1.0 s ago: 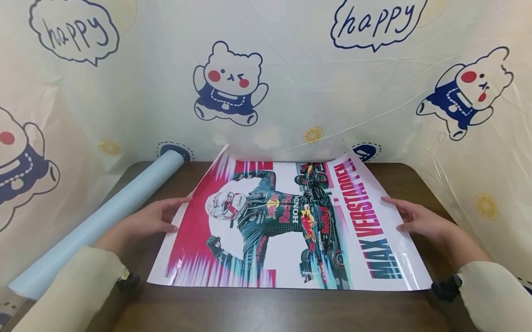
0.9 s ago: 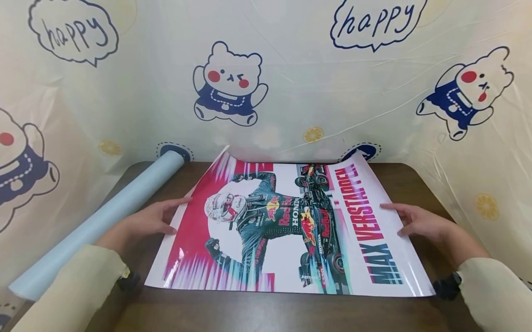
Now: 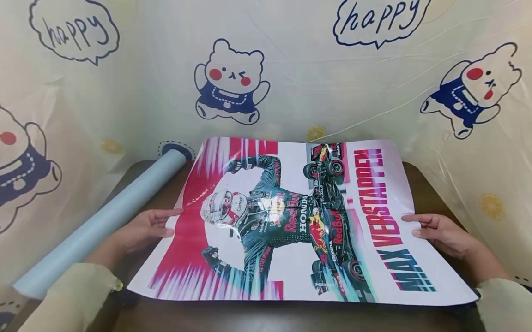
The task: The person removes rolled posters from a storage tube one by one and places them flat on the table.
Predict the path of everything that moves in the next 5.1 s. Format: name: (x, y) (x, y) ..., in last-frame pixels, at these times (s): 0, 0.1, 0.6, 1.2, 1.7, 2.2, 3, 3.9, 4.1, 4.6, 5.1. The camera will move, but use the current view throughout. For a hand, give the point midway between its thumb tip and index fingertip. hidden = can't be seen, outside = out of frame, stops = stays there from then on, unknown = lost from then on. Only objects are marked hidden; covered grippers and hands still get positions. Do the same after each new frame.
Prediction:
Max Verstappen racing poster: (295, 214) (296, 215) (293, 222) (291, 219) (291, 223) (288, 227) (286, 225) (287, 226) (287, 225) stops
left hand: (172, 223) (171, 223) (171, 218) (170, 222) (171, 228) (175, 223) (184, 202) (184, 202) (186, 198) (180, 190) (181, 190)
right hand: (401, 225) (402, 224) (399, 219) (396, 222) (388, 234) (386, 228) (374, 210) (379, 209) (379, 206) (387, 203) (389, 202)

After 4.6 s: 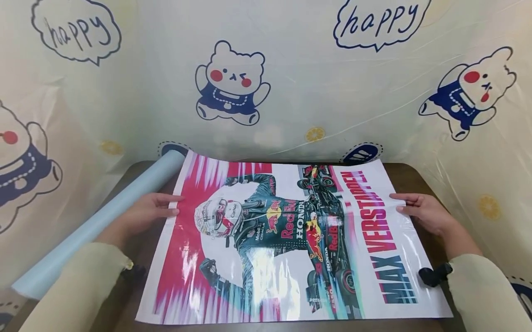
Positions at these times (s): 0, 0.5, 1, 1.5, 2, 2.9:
right hand: (385, 200) (387, 198) (382, 202) (375, 208) stops

